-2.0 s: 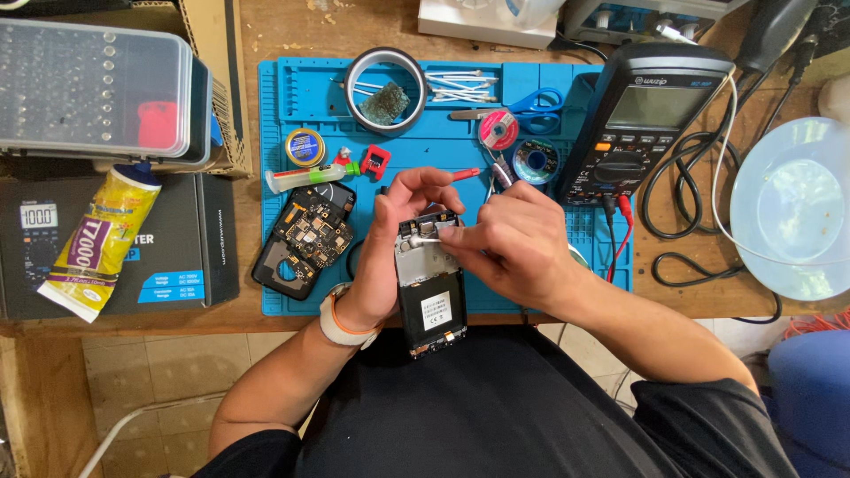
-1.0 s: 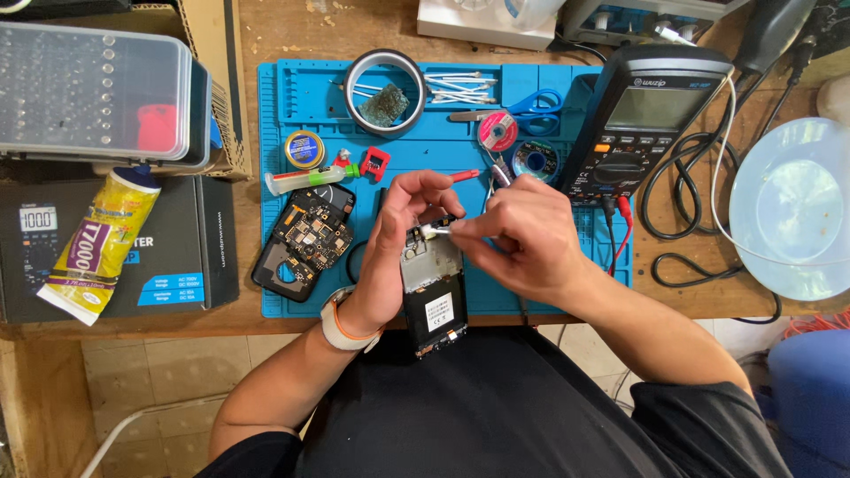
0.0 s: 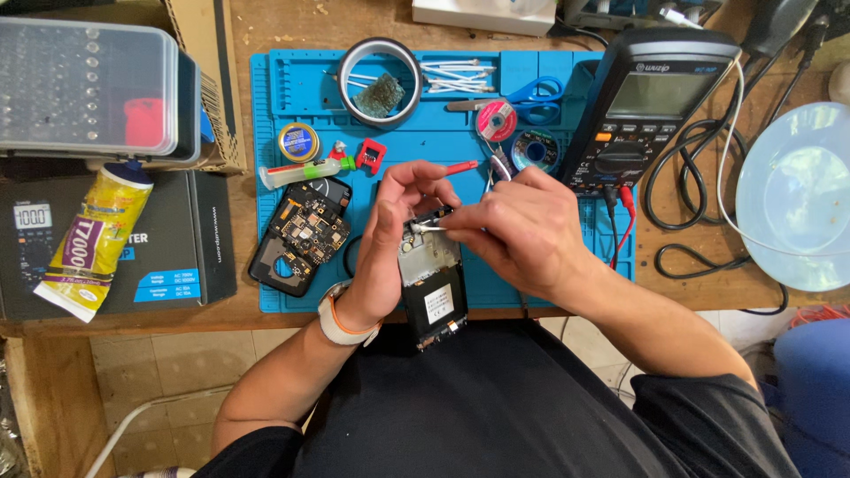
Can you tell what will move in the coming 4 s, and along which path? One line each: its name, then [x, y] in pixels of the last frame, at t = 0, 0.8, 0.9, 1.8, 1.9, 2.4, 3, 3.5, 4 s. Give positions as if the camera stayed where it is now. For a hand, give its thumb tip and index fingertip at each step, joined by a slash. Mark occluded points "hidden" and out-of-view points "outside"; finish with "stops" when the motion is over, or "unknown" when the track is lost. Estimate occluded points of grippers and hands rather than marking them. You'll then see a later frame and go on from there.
opened phone chassis with white label: [432, 280] [392, 240] stops
white cotton swab: [442, 230] [423, 261] [424, 261] [428, 254] [426, 261] [429, 263] [428, 262] [432, 253] [429, 262]
left hand: [379, 214]/[435, 176] [344, 300]/[316, 199] [343, 301]/[314, 199] [348, 297]/[317, 201] [345, 300]/[318, 205] [355, 302]/[325, 209] [353, 297]/[323, 207] [353, 292]/[321, 205] [363, 295]/[325, 208]
right hand: [452, 234]/[449, 226] [426, 267]/[424, 258] [424, 267]/[425, 260] [427, 258]/[432, 256] [427, 264]/[430, 265] [430, 270]/[431, 262] [429, 265]/[434, 265] [432, 258]/[435, 257] [430, 269]/[428, 264]

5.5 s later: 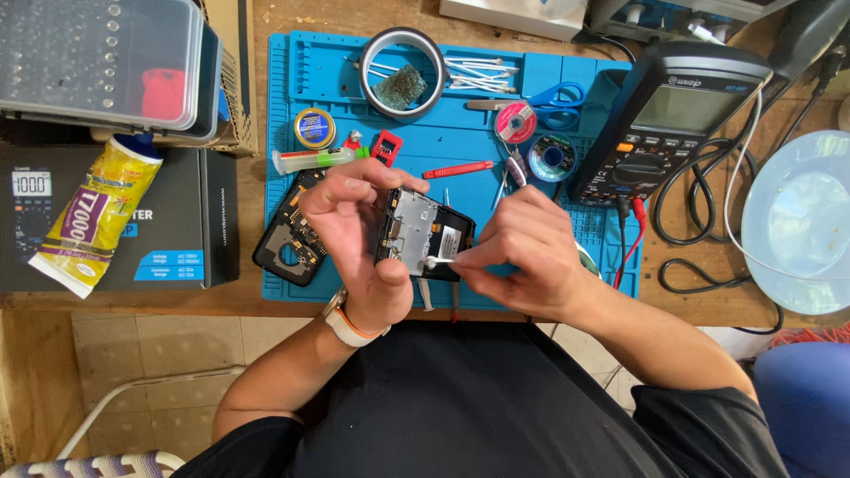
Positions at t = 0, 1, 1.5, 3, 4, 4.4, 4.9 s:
opened phone chassis with white label: [426, 235] [425, 234] [427, 238] [424, 206] [411, 204] stops
white cotton swab: [453, 262] [449, 265] [472, 231] [484, 219] [466, 248] [462, 253] [479, 245]
left hand: [399, 282]/[361, 196] [392, 284]/[357, 197] [400, 286]/[361, 199] [371, 227]/[441, 140] [348, 171]/[438, 139] [356, 175]/[442, 140] [349, 182]/[430, 138]
right hand: [454, 263]/[455, 267] [448, 269]/[454, 273] [462, 236]/[468, 235] [478, 231]/[497, 224] [477, 257]/[480, 245] [472, 261]/[472, 251] [487, 253]/[487, 241]

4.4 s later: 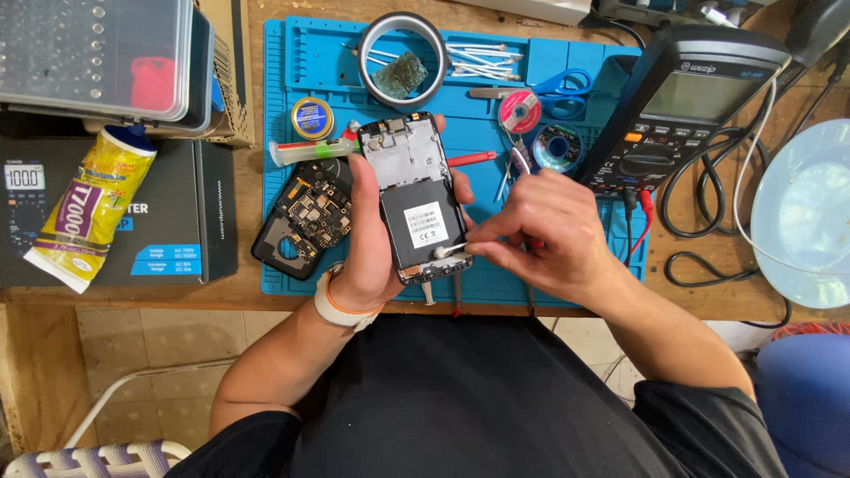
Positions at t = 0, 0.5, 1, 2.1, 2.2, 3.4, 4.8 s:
opened phone chassis with white label: [414, 198] [409, 196] [415, 199] [379, 187] [385, 187] [395, 202] [400, 206]
white cotton swab: [464, 246] [481, 238] [517, 229] [494, 203] stops
pink, white and green toothbrush: [522, 163] [522, 163] [522, 163] [522, 163] [522, 163] [513, 256] [494, 242]
left hand: [354, 166]/[444, 129] [347, 173]/[431, 127] [338, 208]/[447, 131] [319, 203]/[388, 110] [317, 204]/[399, 112] [311, 180]/[409, 116] [336, 205]/[423, 127]
right hand: [474, 254]/[474, 244] [489, 247]/[490, 234] [522, 221]/[534, 227] [536, 239]/[559, 238] [538, 240]/[563, 240] [534, 257]/[524, 242] [509, 238]/[493, 225]

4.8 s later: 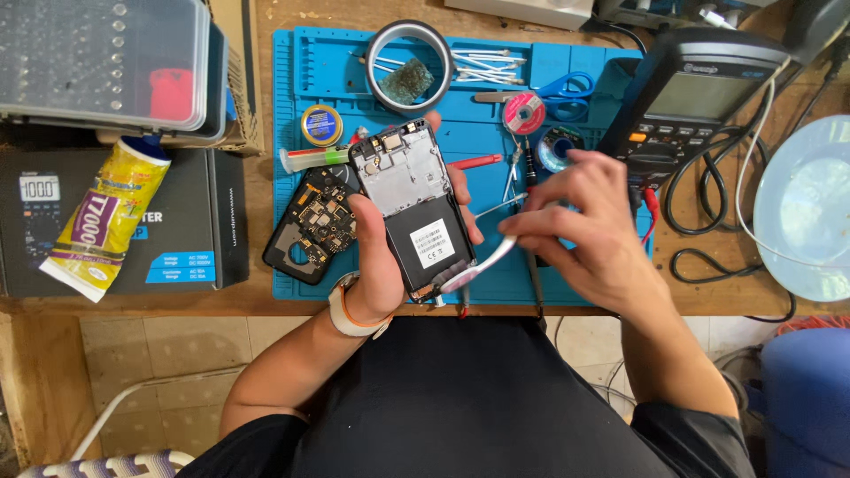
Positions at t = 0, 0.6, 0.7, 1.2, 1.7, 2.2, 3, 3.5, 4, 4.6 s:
opened phone chassis with white label: [413, 210] [415, 211] [413, 210] [412, 211] [415, 211] [407, 206] [412, 208] [422, 208] [431, 214] [410, 197]
pink, white and green toothbrush: [509, 243] [508, 243] [515, 239] [511, 240] [509, 244] [508, 266] [531, 233] [519, 263] [552, 254] [575, 231]
left hand: [353, 210]/[433, 133] [357, 211]/[438, 133] [355, 209]/[434, 132] [355, 211]/[438, 135] [357, 211]/[442, 140] [348, 193]/[432, 132] [343, 199]/[442, 132] [351, 193]/[460, 137] [369, 181]/[469, 157] [333, 195]/[426, 109]
right hand: [519, 239]/[503, 227] [519, 238]/[505, 230] [531, 235]/[516, 224] [526, 235]/[511, 227] [523, 243]/[505, 233] [517, 276]/[508, 251] [536, 241]/[540, 225] [486, 270]/[491, 257] [561, 264]/[557, 249] [571, 255]/[584, 253]

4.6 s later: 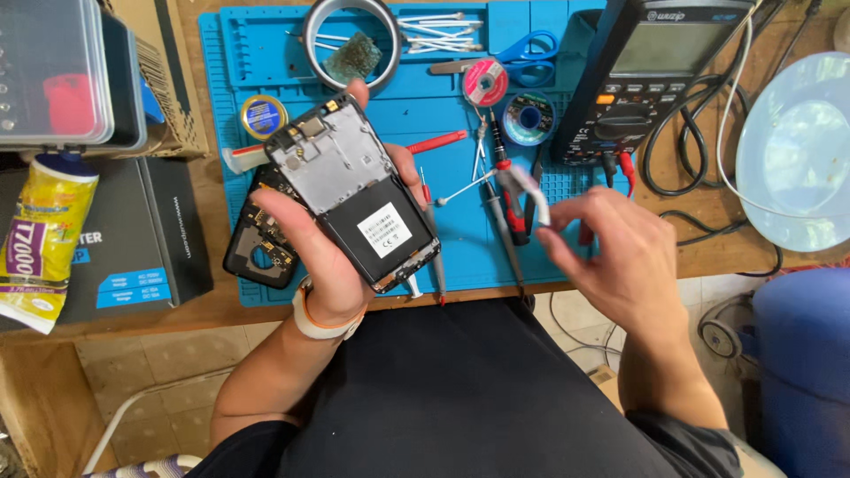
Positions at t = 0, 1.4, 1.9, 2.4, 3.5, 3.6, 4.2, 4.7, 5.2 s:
opened phone chassis with white label: [353, 195] [311, 179] [320, 195] [312, 191] [378, 201] [391, 206] [407, 218] [403, 220] [395, 218]
pink, white and green toothbrush: [543, 210] [504, 238] stops
clear syringe with green needle hub: [413, 285] [413, 285] [413, 285] [484, 249] [526, 179] [520, 185] [498, 200] [514, 180] [541, 181]
left hand: [258, 205]/[363, 93] [216, 182]/[321, 78] [226, 196]/[358, 94] [209, 189]/[331, 89] [299, 183]/[411, 110] [312, 189]/[427, 139] [332, 211]/[443, 146] [332, 213]/[436, 148] [317, 211]/[428, 137]
right hand: [544, 233]/[557, 231] [445, 281]/[449, 266] [413, 272]/[417, 278] [469, 269]/[476, 256] [545, 197]/[566, 170] [539, 200]/[561, 177] [507, 216]/[525, 195] [524, 192]/[555, 174] [553, 191]/[585, 171]

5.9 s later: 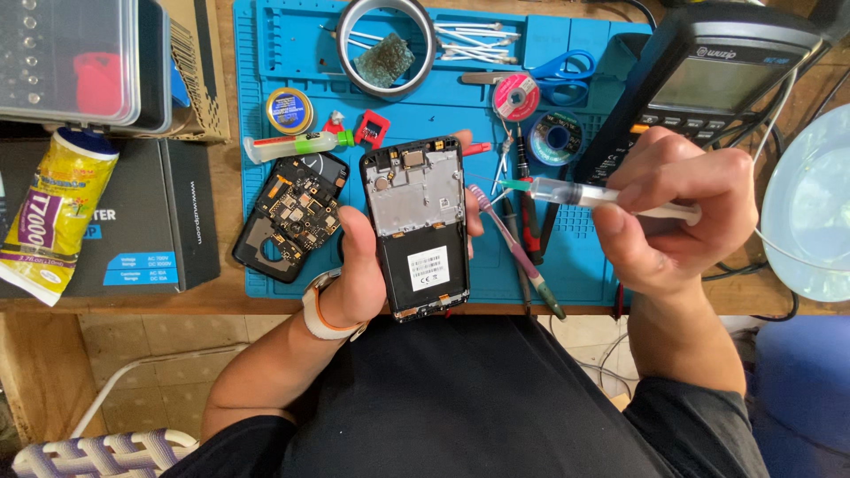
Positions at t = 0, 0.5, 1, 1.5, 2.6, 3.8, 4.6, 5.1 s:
opened phone chassis with white label: [416, 230] [422, 233] [442, 240] [443, 243] [406, 210] [413, 217] [396, 210] [403, 212]
clear syringe with green needle hub: [588, 197] [583, 197] [550, 220] [547, 230] [592, 237] [511, 236] [548, 261] [503, 272]
left hand: [342, 222]/[461, 151] [349, 226]/[472, 151] [389, 254]/[480, 163] [395, 264]/[483, 205] [326, 196]/[436, 117] [344, 203]/[443, 132] [320, 203]/[425, 118] [333, 206]/[435, 124]
right hand: [605, 209]/[639, 199] [586, 210]/[624, 202] [559, 247]/[573, 239] [559, 251]/[571, 244] [684, 277]/[622, 246] [509, 254]/[528, 248] [543, 275]/[569, 265] [502, 291]/[524, 272]

